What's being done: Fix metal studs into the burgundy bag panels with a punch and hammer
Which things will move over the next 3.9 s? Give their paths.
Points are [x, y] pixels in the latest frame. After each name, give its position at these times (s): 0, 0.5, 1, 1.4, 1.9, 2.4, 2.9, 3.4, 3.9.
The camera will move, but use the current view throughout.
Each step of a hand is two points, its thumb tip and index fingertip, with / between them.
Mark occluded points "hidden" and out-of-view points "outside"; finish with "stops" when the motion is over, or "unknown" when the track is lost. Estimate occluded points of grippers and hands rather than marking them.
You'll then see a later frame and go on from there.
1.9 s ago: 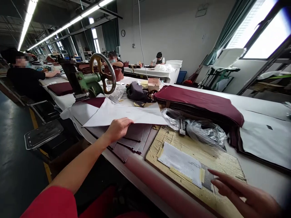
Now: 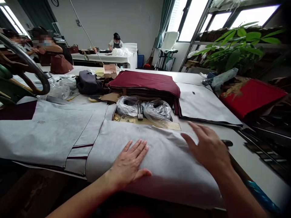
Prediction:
burgundy bag panel with white backing: [152, 160] [147, 156] stops
left hand: [151, 176]/[149, 148] [151, 175]/[150, 147] [152, 176]/[150, 146] [152, 174]/[148, 151] [150, 169]/[147, 151] [148, 167]/[145, 150] stops
right hand: [182, 134]/[186, 122] [125, 106]/[126, 105] [127, 108]/[125, 107] [128, 101]/[129, 101] [147, 146]/[144, 145] [146, 150]/[142, 147] [149, 149]/[145, 148] [150, 149]/[145, 149] [152, 155]/[144, 149]

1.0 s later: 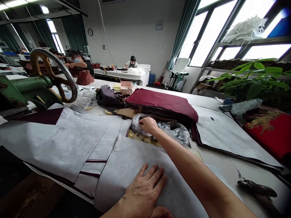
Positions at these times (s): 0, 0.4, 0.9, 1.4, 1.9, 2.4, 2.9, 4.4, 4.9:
small metal backing plate: hidden hidden hidden [160, 174] [160, 175] [161, 176] [161, 176] [165, 178] [165, 178]
left hand: outside/[168, 177] [174, 217]/[166, 182] [171, 210]/[165, 182] [167, 205]/[162, 180] [166, 206]/[162, 182] [166, 205]/[164, 181] [166, 203]/[164, 181] [165, 197]/[167, 183] [165, 197]/[166, 183]
right hand: [142, 125]/[139, 125] [145, 119]/[145, 119] [166, 176]/[161, 174] [163, 180]/[159, 176] [167, 180]/[162, 178] [168, 181]/[162, 178] [171, 189]/[161, 178] [172, 130]/[169, 127] [179, 131]/[176, 127]

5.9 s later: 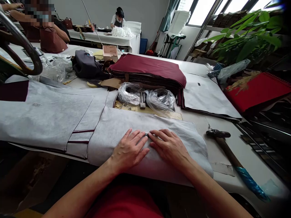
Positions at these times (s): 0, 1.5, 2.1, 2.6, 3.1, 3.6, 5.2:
hammer with blue-taped handle: [233, 159] [233, 159] [237, 154] [226, 151] [204, 144] [234, 159] [237, 157]
metal punch: [142, 100] [151, 129] [150, 126] [150, 126] [150, 126] [142, 98] [143, 100]
burgundy bag panel with white backing: [148, 144] [148, 144] [148, 144] [148, 144] [148, 144] [148, 144] [207, 94]
left hand: [148, 150]/[149, 137] [145, 144]/[147, 137] [149, 135]/[147, 135] [148, 135]/[147, 135] [148, 136]/[146, 136] [145, 103]/[144, 104] [176, 149]/[182, 145]
right hand: [152, 141]/[148, 135] [149, 136]/[145, 134] [232, 152]/[230, 154] unknown

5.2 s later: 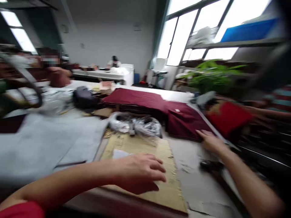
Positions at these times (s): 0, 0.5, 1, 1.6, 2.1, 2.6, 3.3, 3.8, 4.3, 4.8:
burgundy bag panel with white backing: [39, 145] [27, 147] [38, 149] [128, 215] [140, 185] [137, 177] [134, 179] stops
left hand: [158, 184]/[164, 179] [56, 167]/[60, 156] [65, 164]/[76, 148] [64, 172]/[77, 153] [104, 150]/[104, 139] [136, 202]/[139, 168] [137, 200]/[136, 171] [135, 192]/[135, 173] [134, 191]/[134, 173] [133, 190]/[134, 172]

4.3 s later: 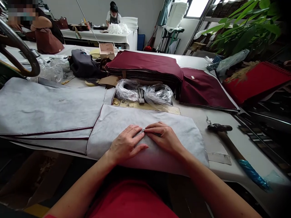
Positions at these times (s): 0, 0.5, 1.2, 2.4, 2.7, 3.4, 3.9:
right hand: [148, 132]/[143, 132] [149, 132]/[144, 132] [149, 132]/[144, 132] [158, 91]/[157, 90] [162, 88]/[161, 88] [145, 129]/[145, 131] [149, 138]/[145, 130]

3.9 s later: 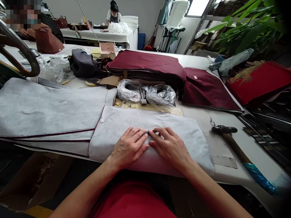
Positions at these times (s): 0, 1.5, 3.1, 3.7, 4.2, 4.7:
hammer with blue-taped handle: [240, 155] [240, 155] hidden [256, 160] hidden hidden
metal punch: [143, 96] [152, 126] [151, 124] [145, 98] [153, 95] [166, 88]
burgundy bag panel with white backing: [150, 140] [150, 140] [150, 140] [150, 140] [164, 140] hidden
small black patch: [147, 132] hidden hidden [146, 132] [158, 126] hidden
left hand: [148, 147]/[149, 135] [147, 147]/[149, 136] [149, 134]/[147, 133] [150, 101]/[147, 102] [186, 102]/[180, 105] unknown
right hand: [151, 141]/[148, 132] [150, 133]/[147, 132] [190, 143]/[186, 125] [238, 151]/[240, 143] [225, 149]/[221, 134] unknown

